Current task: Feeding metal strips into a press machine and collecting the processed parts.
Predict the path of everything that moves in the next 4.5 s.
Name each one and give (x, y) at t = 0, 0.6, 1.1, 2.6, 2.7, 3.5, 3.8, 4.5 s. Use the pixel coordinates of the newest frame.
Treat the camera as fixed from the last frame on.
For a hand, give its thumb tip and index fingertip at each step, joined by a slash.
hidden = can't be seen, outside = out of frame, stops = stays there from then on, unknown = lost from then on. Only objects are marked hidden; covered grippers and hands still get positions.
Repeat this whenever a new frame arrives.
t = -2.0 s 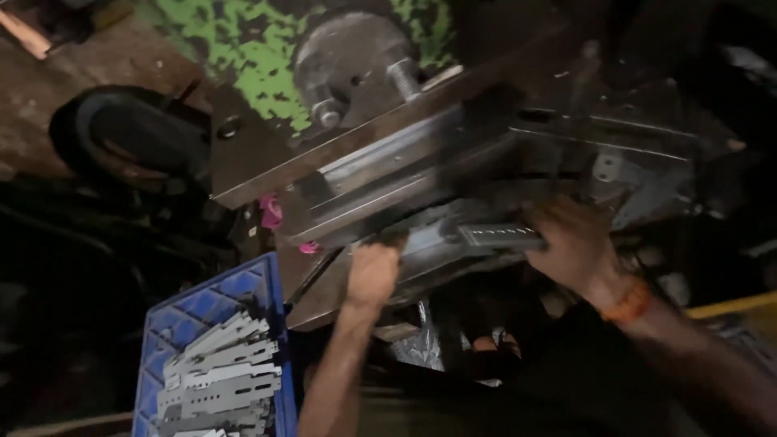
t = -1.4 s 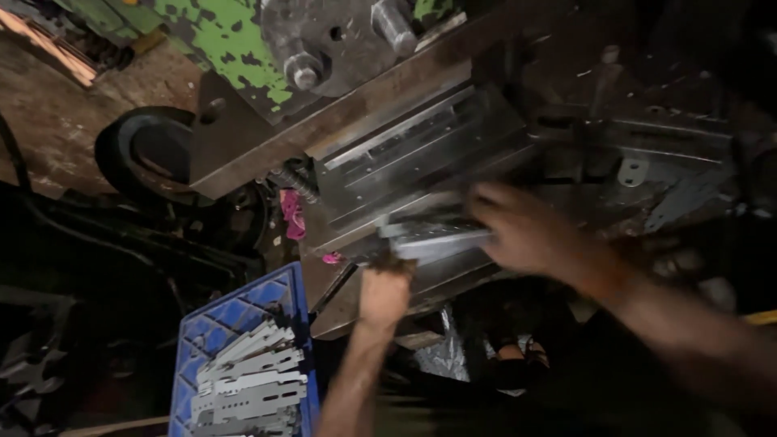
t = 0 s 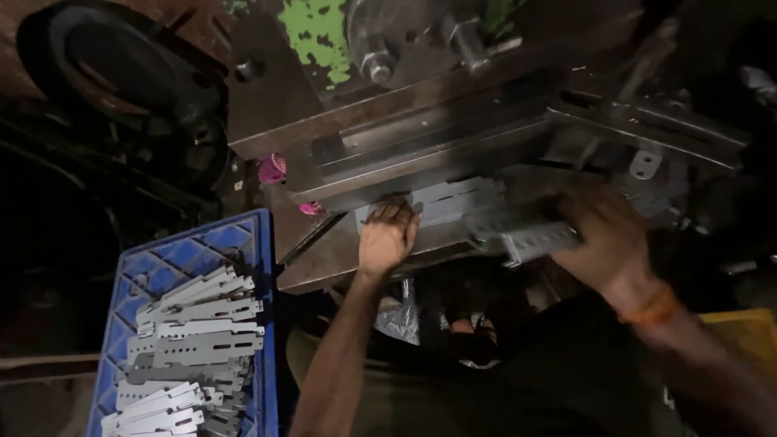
bunch of perforated metal channels: (524, 237) (399, 183) hidden hidden hidden hidden hidden hidden
perforated metal strip: hidden hidden hidden (391, 109) (384, 113) (384, 113) (396, 124) (602, 294)
left hand: (417, 216)/(410, 215) (411, 224)/(405, 219) (408, 221)/(385, 227) (437, 161)/(432, 135) (431, 205)/(423, 177) (383, 239)/(383, 222) (411, 251)/(420, 232) (402, 139)/(400, 115)
right hand: (537, 227)/(549, 197) (455, 199)/(449, 180) (762, 434)/outside (548, 333)/(548, 314) (547, 330)/(545, 317) (503, 228)/(506, 201) (415, 171)/(423, 120) (599, 297)/(604, 277)

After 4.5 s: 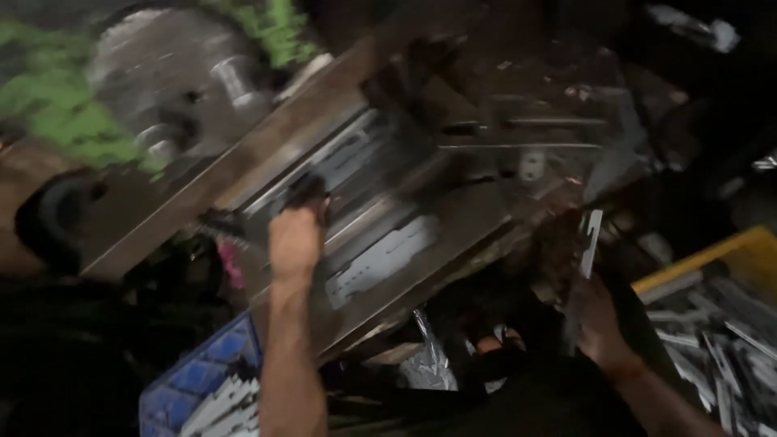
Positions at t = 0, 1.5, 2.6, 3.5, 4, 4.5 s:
perforated metal strip: (584, 277) (571, 248) (531, 218) (554, 286) (521, 264) (511, 250)
perforated metal strip: (330, 168) (309, 174) (545, 207) (575, 278) (546, 250) (530, 243)
left hand: (326, 204)/(320, 184) (337, 275)/(341, 262) (321, 239)/(316, 210) (382, 273)/(364, 249) (380, 274)/(357, 253) (383, 279)/(362, 261)
right hand: (568, 285)/(567, 264) (562, 256)/(559, 254) (510, 241)/(509, 234) (570, 277)/(550, 277) (516, 289)/(522, 288) (492, 286)/(501, 272)

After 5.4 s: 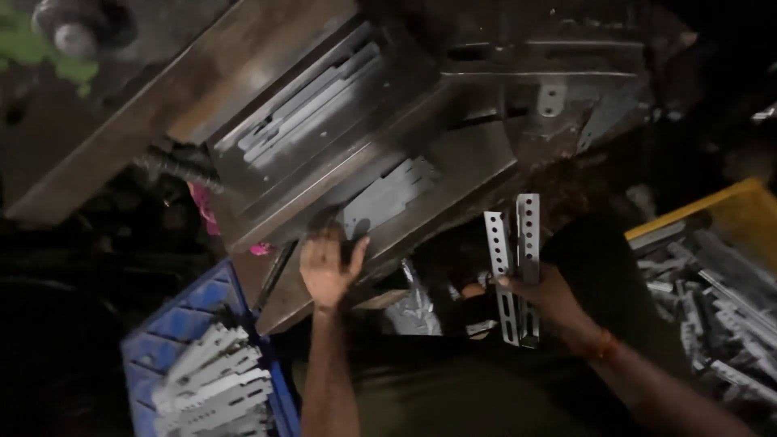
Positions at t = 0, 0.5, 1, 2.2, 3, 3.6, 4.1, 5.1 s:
perforated metal strip: (501, 277) (500, 265) (483, 287) (435, 236) (445, 227) (443, 233) (451, 244) (498, 304)
perforated metal strip: (529, 267) (519, 263) (536, 267) (545, 178) (543, 132) (494, 185) (580, 223) (553, 279)
left hand: (369, 241)/(342, 230) (517, 315)/(507, 292) (467, 294)/(501, 289) (423, 241)/(432, 250) (426, 270)/(430, 249) (423, 267)/(427, 244) (448, 277)/(434, 264) (486, 308)/(526, 310)
right hand: (503, 279)/(505, 278) (503, 288)/(508, 290) (529, 257)/(517, 276) (527, 239)/(544, 175) (509, 224)/(513, 166) (503, 216)/(506, 159) (566, 241)/(556, 225) (553, 273)/(542, 260)

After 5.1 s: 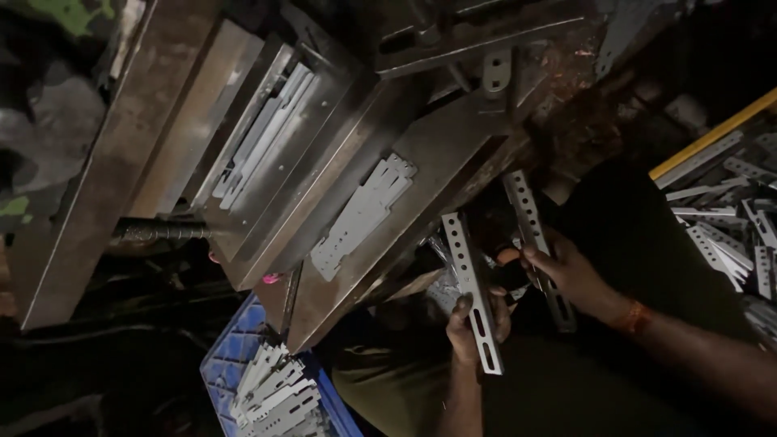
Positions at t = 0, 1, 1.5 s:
perforated metal strip: (472, 293) (486, 279) hidden
perforated metal strip: (539, 249) (503, 256) (444, 215)
left hand: (460, 300)/(502, 293) (503, 272)/(488, 274) (449, 276)/(445, 269)
right hand: (525, 249)/(520, 234) (505, 259)/(491, 250) (436, 221)/(437, 197)

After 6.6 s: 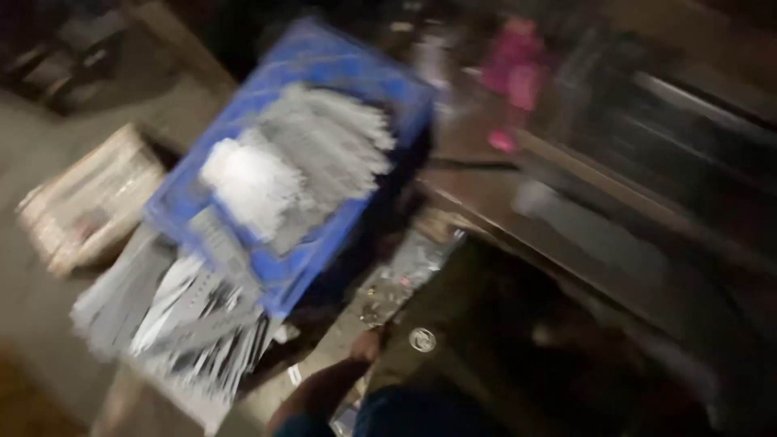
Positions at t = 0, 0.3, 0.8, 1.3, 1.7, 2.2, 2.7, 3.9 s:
left hand: (439, 366)/(433, 352) (452, 389)/(454, 374) (419, 376)/(428, 367) (416, 344)/(422, 331) (388, 409)/(390, 392) (401, 399)/(402, 385) (437, 336)/(432, 325) (724, 231)/(750, 220)
right hand: outside/(770, 360) outside unknown

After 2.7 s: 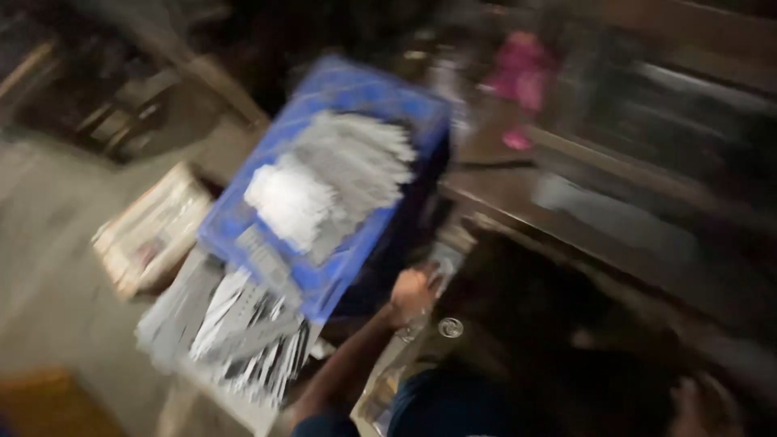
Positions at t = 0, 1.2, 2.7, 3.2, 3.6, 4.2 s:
perforated metal strip: hidden (724, 105) (699, 110) (660, 373) (640, 374) (754, 314)
left hand: (444, 283)/(439, 274) (678, 122)/(700, 107) (556, 203)/(561, 202) (654, 119)/(679, 110) (644, 205)/(644, 190) (590, 194)/(591, 192)
right hand: (678, 369)/(686, 369) (614, 357)/(632, 356) (666, 148)/(715, 126) (680, 382)/(657, 369) (665, 372)/(641, 353) (717, 318)/(750, 325)

